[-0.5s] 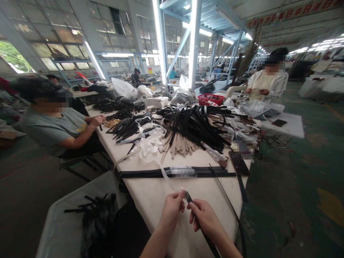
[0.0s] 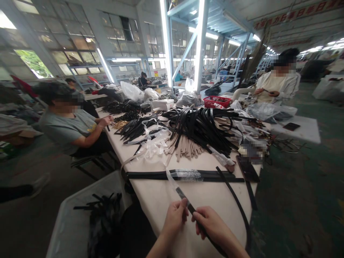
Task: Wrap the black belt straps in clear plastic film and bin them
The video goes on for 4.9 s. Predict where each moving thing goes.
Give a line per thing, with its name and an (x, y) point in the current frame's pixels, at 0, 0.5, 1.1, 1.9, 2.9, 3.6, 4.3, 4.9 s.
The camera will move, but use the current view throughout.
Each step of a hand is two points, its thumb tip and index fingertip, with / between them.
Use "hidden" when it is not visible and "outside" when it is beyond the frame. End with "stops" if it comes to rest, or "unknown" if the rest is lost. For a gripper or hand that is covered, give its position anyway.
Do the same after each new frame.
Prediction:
black belt strap: (247, 229) (236, 211) (208, 208) (199, 202) (197, 198) (169, 193) (144, 202) (186, 182)
clear plastic sleeve: (169, 176) (166, 177) (156, 178) (162, 175) (166, 183) (175, 194) (179, 199) (192, 182)
left hand: (186, 199)/(188, 215) (186, 200)/(187, 218) (193, 197)/(194, 215) (203, 204)/(203, 223) (198, 198)/(196, 197) (185, 200)/(188, 194) (125, 200)/(128, 191) (179, 196)/(179, 178)
right hand: (193, 213)/(192, 222) (197, 214)/(198, 222) (206, 211)/(207, 219) (206, 205)/(209, 214) (211, 204)/(212, 211) (215, 206)/(219, 213) (154, 200)/(154, 200) (219, 194)/(214, 188)

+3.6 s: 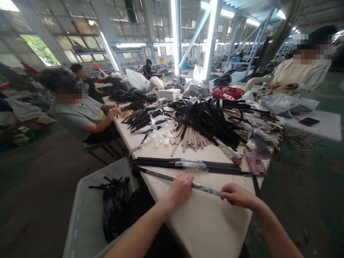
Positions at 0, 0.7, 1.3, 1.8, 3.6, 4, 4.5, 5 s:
black belt strap: (175, 180) (151, 186) (192, 172) (192, 166) (193, 169) stops
clear plastic sleeve: (180, 181) (185, 187) (197, 172) (196, 165) (192, 168) stops
black belt strap: hidden hidden hidden hidden (206, 161) (214, 180) (228, 199) hidden
clear plastic sleeve: hidden hidden hidden hidden (162, 137) (181, 160) (195, 173) (193, 180)
left hand: (189, 188)/(193, 182) (134, 184)/(136, 176) (184, 183)/(185, 167) (190, 166)/(190, 164) (167, 143)/(167, 143) (180, 164)/(177, 163) (190, 178)/(189, 175) (189, 193)/(187, 189)
right hand: (219, 195)/(222, 202) (160, 185)/(160, 185) (224, 184)/(219, 179) (236, 172)/(231, 162) (198, 170)/(197, 179) (185, 167)/(186, 164) (195, 185)/(201, 172) unknown

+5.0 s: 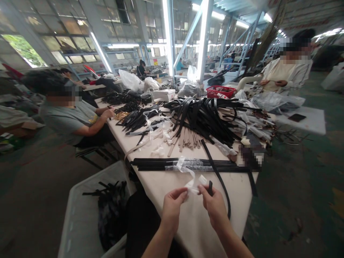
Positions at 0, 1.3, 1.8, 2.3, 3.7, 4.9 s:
clear plastic sleeve: (191, 179) (181, 183) (183, 180) (176, 172) (183, 168) (168, 167)
left hand: (187, 192)/(186, 189) (145, 163)/(142, 161) (144, 153)/(142, 152) (146, 144)/(145, 143) (192, 180)/(194, 186) (185, 194)/(185, 205)

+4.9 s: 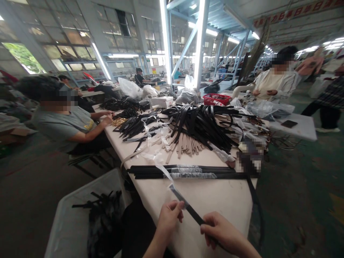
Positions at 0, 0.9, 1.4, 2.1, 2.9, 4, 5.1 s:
black belt strap: (261, 219) (205, 212) (203, 210) (207, 208) (206, 205) (190, 196) (168, 191)
clear plastic sleeve: (167, 174) (160, 181) (163, 181) (158, 189) (161, 194) (190, 196) (206, 193)
left hand: (185, 202)/(185, 214) (176, 196)/(180, 202) (195, 202)/(198, 211) (187, 193)/(186, 198) (190, 201)/(189, 201) (188, 199)/(191, 193) (129, 188)/(132, 182)
right hand: (200, 229)/(202, 234) (204, 209)/(203, 217) (203, 208)/(205, 220) (212, 211)/(212, 216) (206, 207)/(207, 215) (216, 201)/(217, 207) (196, 191)/(195, 193)

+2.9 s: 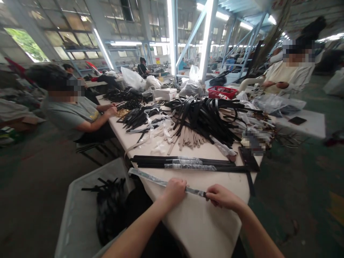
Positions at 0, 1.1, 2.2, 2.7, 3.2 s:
black belt strap: (203, 194) (189, 185) (167, 180) (181, 178) (187, 165)
clear plastic sleeve: (161, 183) (189, 185) (204, 184) (194, 179) (195, 165)
left hand: (189, 190)/(187, 190) (186, 188)/(190, 183) (132, 175)/(134, 170) (194, 187)/(196, 172) (189, 163)/(188, 157)
right hand: (204, 196)/(204, 203) (213, 191)/(214, 196) (195, 181)/(194, 183) (212, 180)/(211, 182) (223, 164)/(221, 161)

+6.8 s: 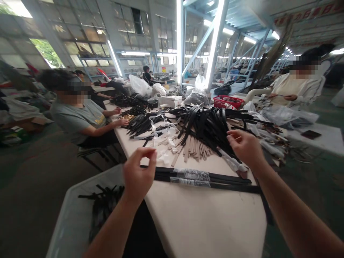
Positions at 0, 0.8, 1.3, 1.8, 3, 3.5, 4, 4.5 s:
black belt strap: hidden (203, 138) (223, 161) (246, 252) outside (246, 247) (245, 232) (251, 232)
clear plastic sleeve: hidden (167, 141) (173, 165) (177, 183) (176, 182) (174, 184) (163, 188) (170, 189)
left hand: (156, 158)/(155, 155) (171, 153)/(169, 150) (183, 192)/(181, 184) (193, 207)/(183, 191) (191, 208)/(192, 210) (185, 209)/(188, 214) (191, 217)/(192, 227) (195, 214)/(198, 222)
right hand: (224, 143)/(224, 141) (216, 147)/(216, 150) (266, 188)/(264, 189) (193, 224)/(195, 231) (199, 220)/(200, 220) (202, 234)/(203, 246) (208, 235)/(209, 249) (212, 228)/(215, 238)

